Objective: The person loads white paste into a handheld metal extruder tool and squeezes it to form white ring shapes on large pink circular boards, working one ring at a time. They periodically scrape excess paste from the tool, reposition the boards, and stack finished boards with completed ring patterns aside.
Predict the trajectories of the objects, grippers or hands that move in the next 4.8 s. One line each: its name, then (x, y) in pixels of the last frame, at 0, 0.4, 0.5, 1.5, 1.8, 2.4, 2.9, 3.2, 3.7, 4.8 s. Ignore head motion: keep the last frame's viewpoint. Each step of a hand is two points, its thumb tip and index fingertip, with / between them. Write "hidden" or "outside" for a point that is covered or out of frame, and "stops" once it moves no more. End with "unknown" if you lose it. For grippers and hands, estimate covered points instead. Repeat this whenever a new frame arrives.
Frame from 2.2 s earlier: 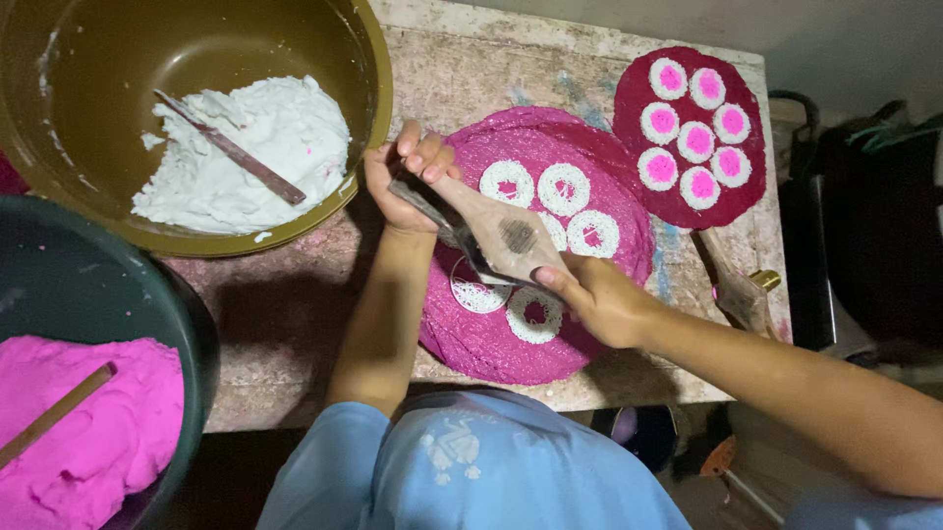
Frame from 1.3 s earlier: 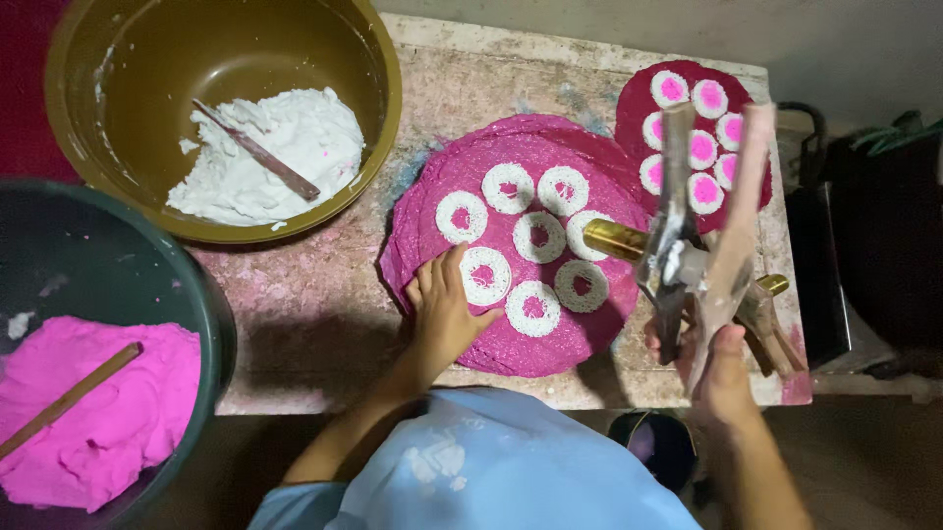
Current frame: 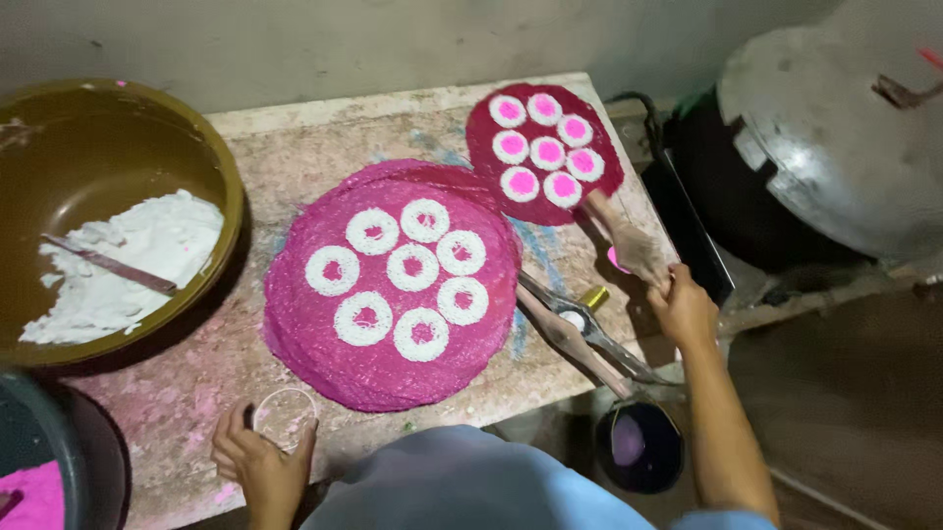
pink-paste hand press with brass nozzle: (631, 247) (371, 401) (339, 445) outside outside outside outside outside outside outside
wooden spatula for pink paste: outside outside outside outside outside hidden hidden hidden (44, 516) outside
left hand: (316, 423)/(243, 399) (411, 416)/(400, 372) (398, 449)/(408, 418) outside outside outside outside outside outside outside
right hand: (648, 285)/(670, 261) (462, 403)/(463, 362) (432, 442)/(427, 382) outside outside outside outside outside (69, 486)/(30, 481) (18, 514)/outside

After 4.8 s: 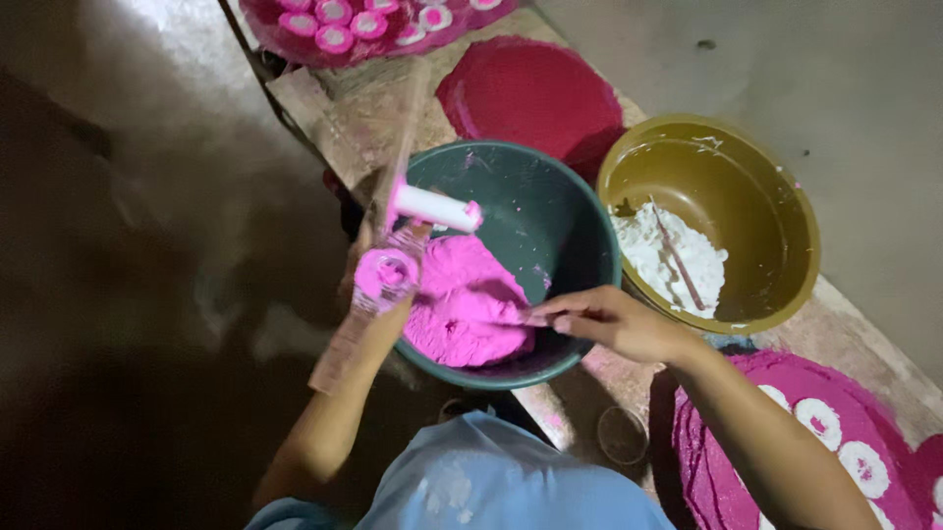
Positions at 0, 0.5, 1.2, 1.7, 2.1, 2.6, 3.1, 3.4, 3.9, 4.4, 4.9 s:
pink-paste hand press with brass nozzle: (389, 247) (478, 286) (444, 241) (444, 212) (447, 222) (457, 273) (450, 269) (404, 238) (381, 193) (712, 458) outside
wooden spatula for pink paste: (508, 318) (483, 316) (523, 286) (505, 251) (495, 275) (493, 299) (478, 287) (475, 256) (458, 306) (465, 311) (465, 311)
left hand: (422, 249)/(387, 214) (476, 303)/(496, 257) (457, 263)/(450, 225) (454, 219)/(444, 181) (451, 235)/(411, 171) (464, 296)/(465, 229) (447, 287)/(453, 232) (432, 260)/(410, 205) (401, 249)/(406, 238) (662, 476)/(650, 430) outside
right hand: (559, 325)/(531, 315) (519, 335)/(508, 312) (576, 315)/(562, 291) (538, 299)/(525, 258) (541, 294)/(521, 262) (547, 328)/(539, 304) (505, 316)/(497, 300) (513, 285)/(501, 252) (485, 298)/(464, 273) outside/(897, 444) outside

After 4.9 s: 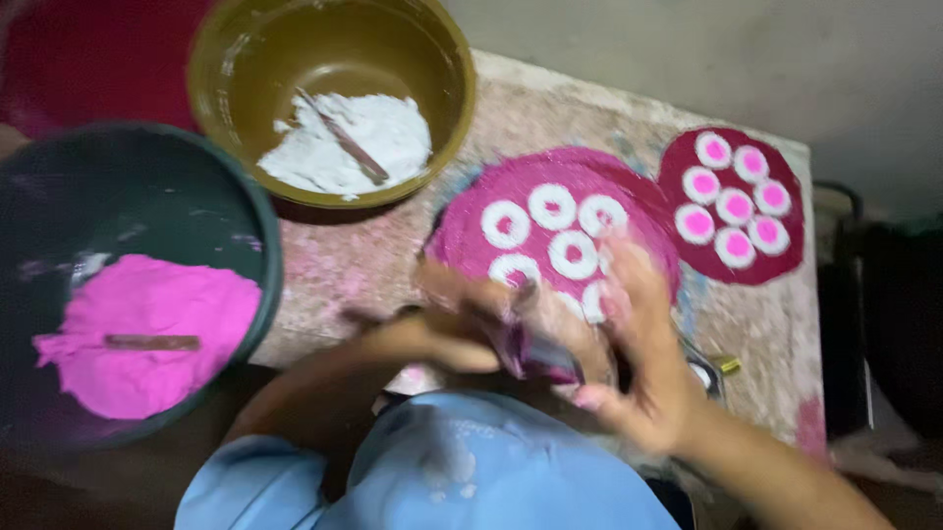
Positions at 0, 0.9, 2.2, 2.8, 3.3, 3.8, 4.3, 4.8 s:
pink-paste hand press with brass nozzle: (533, 339) (590, 276) (614, 314) (614, 337) (763, 351) (670, 319) (593, 299) (586, 299)
round pink mesh mat: (557, 247) (557, 247) (557, 247) (557, 247) (551, 263) stops
stack of magenta mesh mats: (554, 247) (554, 247) (554, 247) (554, 247) (548, 263) stops
left hand: (537, 353)/(548, 318) (500, 183)/(518, 164) (555, 199)/(575, 204) (525, 201)/(569, 206) (482, 317)/(468, 275) (523, 274)/(528, 195) (556, 319)/(571, 293) (496, 201)/(524, 205)
right hand: (589, 398)/(614, 288) (653, 314)/(626, 335) (654, 361)/(627, 367) (660, 410)/(607, 382) (742, 436)/(699, 348) (669, 403)/(614, 358) (657, 371)/(624, 328) (637, 321)/(622, 373)

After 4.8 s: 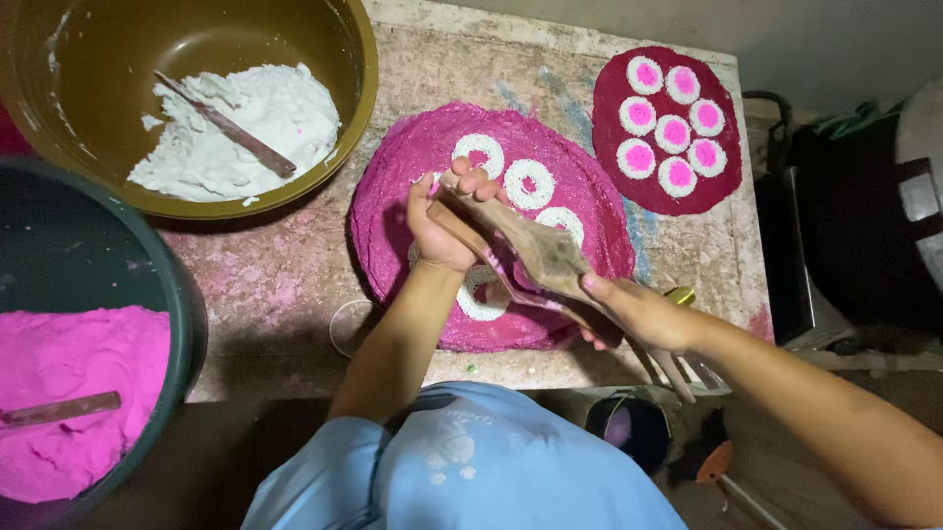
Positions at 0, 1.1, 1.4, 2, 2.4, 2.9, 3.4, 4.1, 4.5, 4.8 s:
pink-paste hand press with brass nozzle: (538, 262) (548, 211) (547, 212) (585, 258) (576, 255) (604, 212) (590, 201) (565, 165) (530, 130) (504, 124)
left hand: (425, 174)/(456, 172) (444, 106)/(469, 117) (442, 117)/(469, 128) (496, 151)/(514, 164) (491, 152)/(516, 171) (525, 89)/(546, 110) (511, 85)/(542, 110) (474, 40)/(503, 70) outside/(470, 17) (398, 3)/(427, 32)
right hand: (592, 276)/(585, 327) (587, 226)/(585, 271) (586, 225)/(590, 274) (625, 278)/(619, 315) (617, 281)/(616, 321) (647, 234)/(639, 277) (630, 225)/(623, 262) (599, 185)/(598, 208) (574, 157)/(565, 192) (534, 144)/(540, 159)

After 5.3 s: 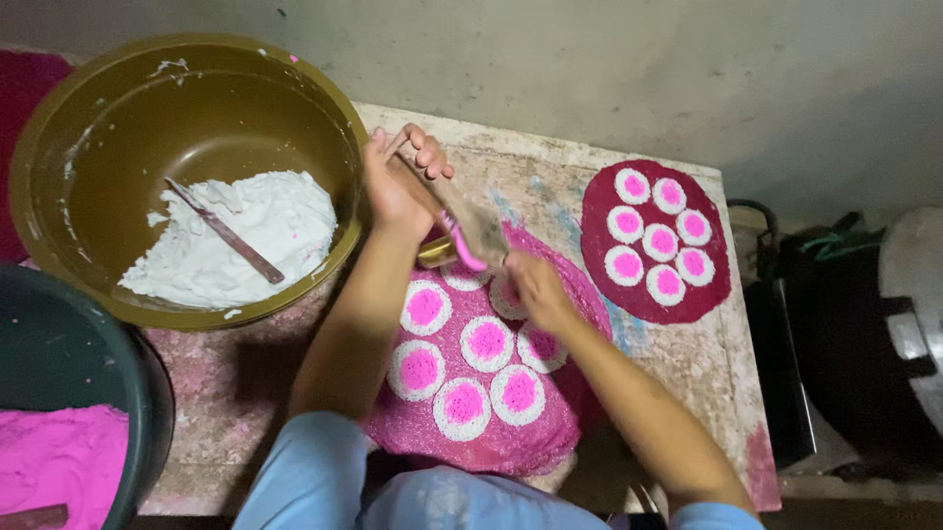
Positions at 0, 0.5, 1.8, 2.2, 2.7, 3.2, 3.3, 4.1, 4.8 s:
white-paste hand press with brass nozzle: (644, 498) (644, 498) (644, 498) (644, 498) (644, 498) (644, 498) (644, 498) (667, 473) (677, 414)
pink-paste hand press with brass nozzle: (469, 236) (238, 423) (271, 398) (271, 398) (271, 398) (271, 398) (271, 398) (272, 427) (265, 404)
thin white ring mold: (328, 435) (328, 435) (328, 435) (328, 435) (328, 435) (328, 435) (328, 435) (328, 435) (347, 414)
round pink mesh mat: (479, 347) (479, 347) (476, 338) (472, 342) (582, 360) (720, 339) (710, 342) (678, 340) (678, 340)
left hand: (376, 120)/(414, 136) (224, 330)/(239, 324) (374, 325)/(359, 305) (367, 322)/(354, 323) (485, 284)/(491, 272) (659, 271)/(672, 255) (642, 280)/(661, 261) (287, 381)/(275, 346) (318, 382)/(322, 383)
right hand: (506, 252)/(502, 271) (587, 320)/(581, 302) (573, 307)/(576, 301) (567, 304)/(571, 300) (675, 302)/(676, 299) (816, 341)/(820, 338) (798, 353)/(810, 349) (668, 518)/(704, 481) (658, 466)/(673, 421)

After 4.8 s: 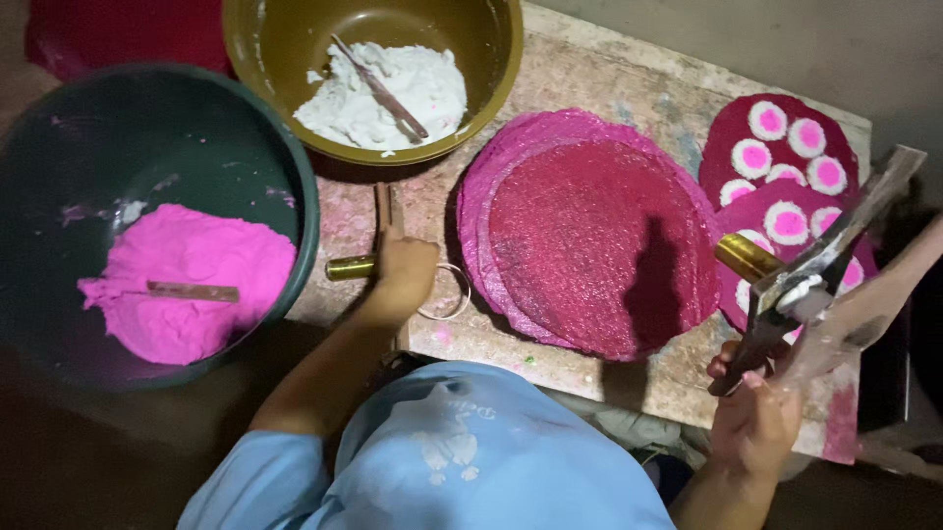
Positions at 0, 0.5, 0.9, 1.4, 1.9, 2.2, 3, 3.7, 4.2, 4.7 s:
white-paste hand press with brass nozzle: (807, 306) (844, 325) (850, 331) (774, 291) (591, 275) (575, 231) (558, 209) (648, 199) (778, 293) (632, 351)
thin white ring mold: (442, 291) (534, 253) (534, 253) (531, 236) (538, 252) (538, 252) (538, 252) (538, 252) (539, 246) (614, 284)
left hand: (419, 260)/(421, 262) (524, 216)/(506, 193) (513, 200)/(497, 164) (523, 213)/(519, 187) (478, 148)/(552, 149) (464, 136)/(496, 155) (461, 104)/(482, 133) (551, 184)/(530, 163) (541, 283)/(530, 201) (619, 385)/(639, 362)
right hand: (748, 380)/(772, 345) (761, 391)/(800, 340) (766, 391)/(793, 353) (719, 363)/(728, 327) (632, 303)/(605, 340) (621, 248)/(630, 300) (584, 233)/(595, 234) (684, 236)/(675, 260) (790, 361)/(722, 336) (630, 407)/(671, 395)

